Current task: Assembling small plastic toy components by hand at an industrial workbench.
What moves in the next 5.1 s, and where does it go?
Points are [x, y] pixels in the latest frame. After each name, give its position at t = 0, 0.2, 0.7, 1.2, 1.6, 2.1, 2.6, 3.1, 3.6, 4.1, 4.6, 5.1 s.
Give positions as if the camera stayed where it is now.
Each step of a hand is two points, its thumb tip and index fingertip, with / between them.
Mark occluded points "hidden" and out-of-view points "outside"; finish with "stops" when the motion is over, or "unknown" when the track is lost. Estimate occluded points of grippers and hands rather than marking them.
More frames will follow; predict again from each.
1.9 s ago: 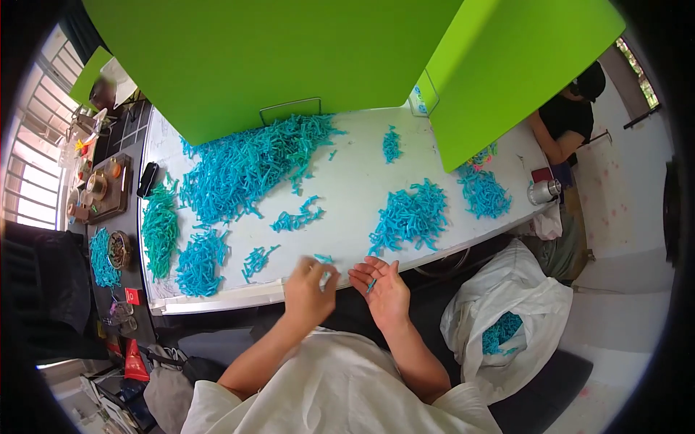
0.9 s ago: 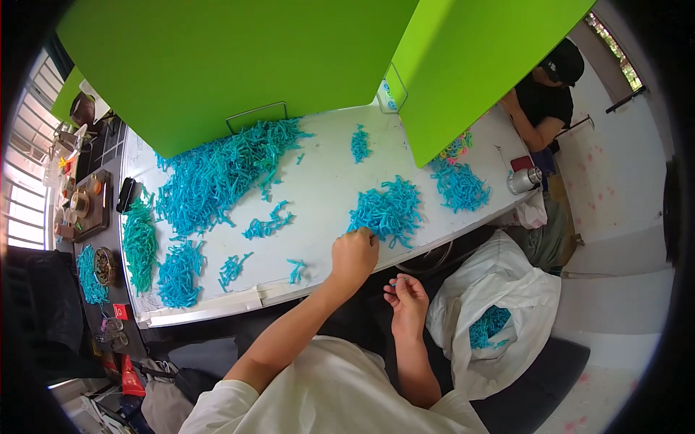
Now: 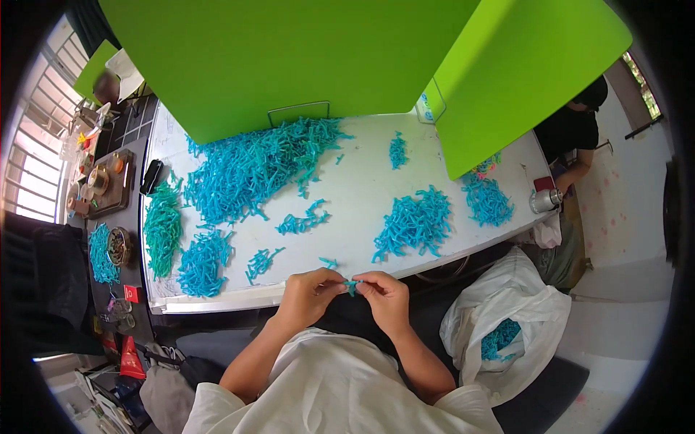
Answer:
bunch of small blue plastic pins: [262, 263] [262, 263] [262, 263] [262, 263] [263, 262] hidden hidden hidden hidden [325, 300] [327, 311] hidden
blue plastic toy piece: [352, 285] [344, 284] [341, 306] [338, 306] [341, 290] [344, 270] stops
small blue plastic pin: hidden hidden hidden hidden hidden hidden [286, 249] [286, 249] [286, 249] [278, 263] [271, 276] [323, 304]
left hand: [340, 287]/[338, 286] [332, 281]/[331, 277] [340, 292]/[341, 293] [329, 296]/[328, 296] [272, 270]/[249, 259] [289, 257]/[278, 247] [284, 255]/[278, 254] [276, 259]/[271, 259] [295, 282]/[291, 281] [284, 259]/[280, 254] [267, 280]/[265, 279] [311, 302]/[318, 304]
right hand: [359, 284]/[357, 278] [363, 284]/[360, 275] [353, 299]/[351, 289] [342, 297]/[341, 291] [346, 263]/[347, 255] [342, 301]/[340, 297] [299, 294]/[296, 291] [291, 268]/[286, 269] [295, 259]/[283, 265] [325, 280]/[314, 288] [322, 286]/[317, 301] [334, 301]/[327, 309]

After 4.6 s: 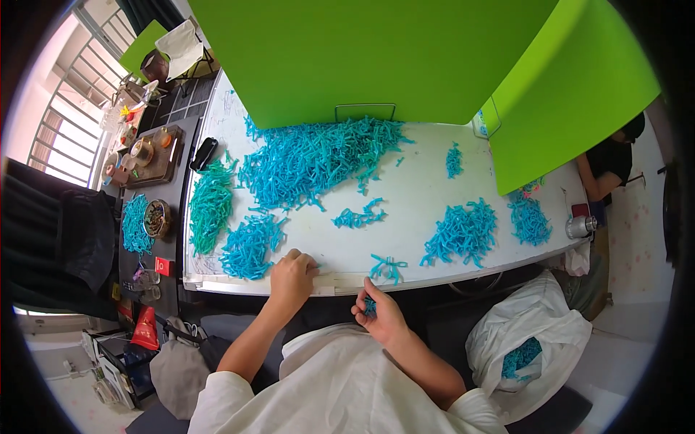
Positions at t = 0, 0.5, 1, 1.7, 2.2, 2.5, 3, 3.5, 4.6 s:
bunch of small blue plastic pins: [369, 307] hidden hidden [459, 293] [434, 290] [434, 292] [422, 297] [425, 298] [412, 293]
blue plastic toy piece: hidden hidden hidden [426, 241] [397, 289] [400, 298] [393, 307] [366, 268] hidden
small blue plastic pin: [318, 267] [368, 299] hidden hidden hidden hidden hidden hidden hidden
left hand: [314, 270]/[312, 269] [358, 297]/[366, 298] [418, 254]/[419, 247] [421, 242]/[414, 236] [387, 283]/[391, 279] [397, 285]/[399, 284] [390, 294]/[391, 294] [357, 263]/[358, 260] [402, 286]/[403, 283]
right hand: [368, 282]/[361, 296] [379, 298]/[370, 306] [434, 302]/[433, 301] [449, 285]/[445, 280] [408, 289]/[410, 285] [410, 292]/[410, 288] [399, 297]/[403, 293] [430, 277]/[415, 285] [424, 273]/[400, 271]

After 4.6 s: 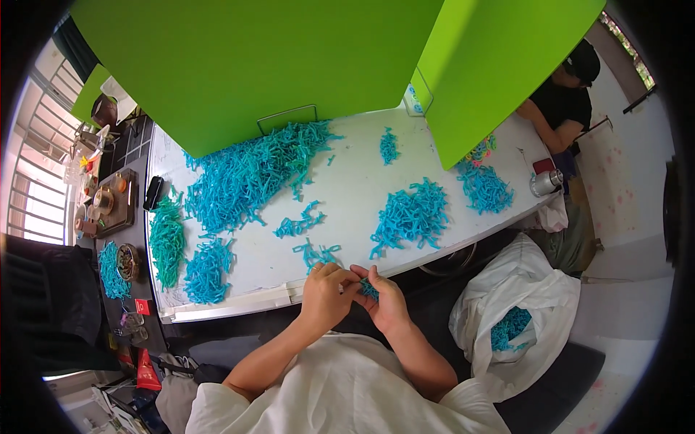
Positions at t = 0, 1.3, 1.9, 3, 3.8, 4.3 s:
bunch of small blue plastic pins: [368, 289] [402, 280] [390, 280] [373, 298] [366, 300] [359, 300]
blue plastic toy piece: hidden [363, 244] [355, 288] [346, 310] [337, 314] [332, 318]
left hand: [355, 284]/[355, 281] [348, 247]/[345, 235] [353, 277]/[352, 274] [342, 299]/[339, 300] [337, 302]/[334, 301] [331, 306]/[329, 306]
right hand: [376, 267]/[353, 269] [384, 277]/[381, 269] [369, 281]/[368, 275] [353, 300]/[355, 297] [346, 306]/[351, 300] [341, 307]/[340, 304]

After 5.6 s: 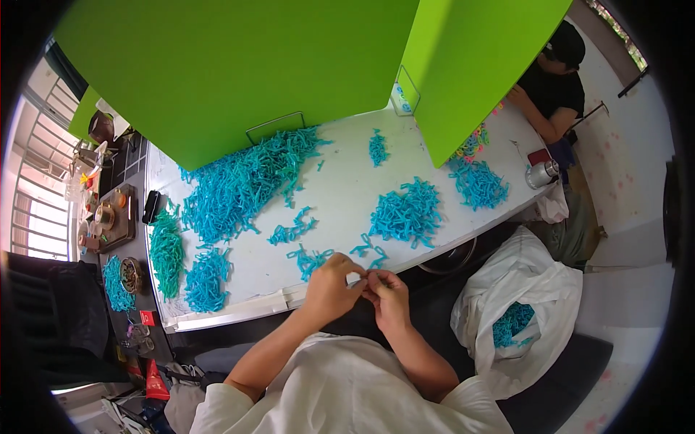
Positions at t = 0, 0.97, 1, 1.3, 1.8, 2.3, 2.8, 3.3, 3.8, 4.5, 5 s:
bunch of small blue plastic pins: hidden [389, 278] [387, 279] [380, 283] [377, 284] [365, 298] [367, 289] [366, 292] [384, 286] [407, 278] [386, 288]
blue plastic toy piece: [362, 246] [351, 290] [352, 291] [353, 295] [350, 301] [340, 314] hidden hidden hidden hidden hidden
blue plastic toy piece: [378, 258] [378, 258] [378, 258] [378, 258] [378, 258] [378, 258] [378, 258] [378, 258] [378, 258] [374, 263] [358, 294]
left hand: [361, 280]/[363, 276] [346, 278]/[349, 274] [347, 278]/[349, 276] [350, 282]/[349, 281] [350, 287]/[347, 290] [338, 302]/[339, 302] [304, 261]/[307, 255] [353, 279]/[353, 273] [360, 283]/[370, 282] [363, 263]/[366, 260] [353, 285]/[354, 279]
right hand: [372, 275]/[369, 272] [369, 279]/[369, 272] [366, 281]/[366, 274] [360, 288]/[362, 283] [361, 289]/[361, 282] [351, 303]/[352, 298] [363, 268]/[349, 275] [370, 267]/[350, 277] [378, 280]/[370, 286] [398, 278]/[396, 271] [364, 290]/[361, 281]

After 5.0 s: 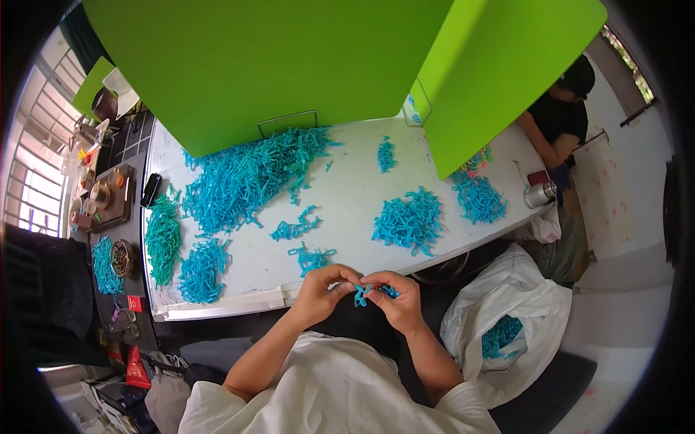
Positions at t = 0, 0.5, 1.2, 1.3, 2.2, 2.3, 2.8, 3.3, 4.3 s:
bunch of small blue plastic pins: [388, 291] [388, 291] [368, 291] [369, 290] [365, 290] [365, 290] [389, 292] [404, 286] [390, 282]
blue plastic toy piece: [361, 295] [355, 300] [342, 298] [328, 277] hidden hidden hidden hidden hidden
blue plastic toy piece: hidden hidden hidden hidden hidden hidden hidden [365, 208] [354, 294]
left hand: [354, 286]/[357, 280] [354, 285]/[353, 285] [335, 292]/[333, 292] [318, 271]/[318, 270] [354, 287]/[353, 282] [355, 286]/[353, 281] [375, 236]/[373, 225] [358, 218]/[358, 213] [355, 279]/[351, 280]
right hand: [366, 292]/[364, 282] [369, 293]/[367, 285] [351, 291]/[347, 285] [363, 272]/[349, 275] [369, 267]/[351, 266] [369, 267]/[352, 266] [388, 268]/[384, 266] [392, 277]/[387, 274] [366, 284]/[366, 277]

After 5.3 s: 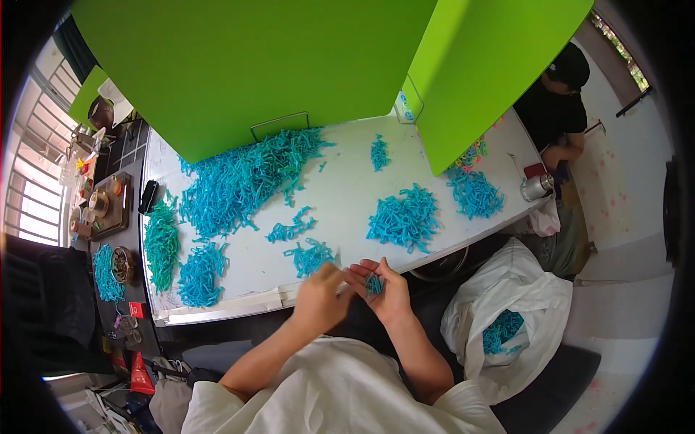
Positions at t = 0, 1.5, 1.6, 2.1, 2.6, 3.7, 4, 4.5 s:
bunch of small blue plastic pins: [374, 283] hidden hidden [397, 285] [396, 281] [371, 286] stops
blue plastic toy piece: hidden hidden hidden [366, 250] [359, 280] [340, 294] hidden hidden
left hand: [349, 283]/[346, 278] [371, 249]/[366, 243] [372, 237]/[365, 230] [358, 251]/[356, 245] [344, 274]/[350, 268] [332, 288]/[334, 288] [318, 261]/[321, 255] [358, 285]/[359, 279]
right hand: [385, 258]/[363, 264] [395, 263]/[393, 264] [401, 263]/[399, 263] [395, 265]/[393, 264] [370, 279]/[370, 273] [353, 283]/[348, 284] [383, 256]/[359, 263] [375, 262]/[352, 264]

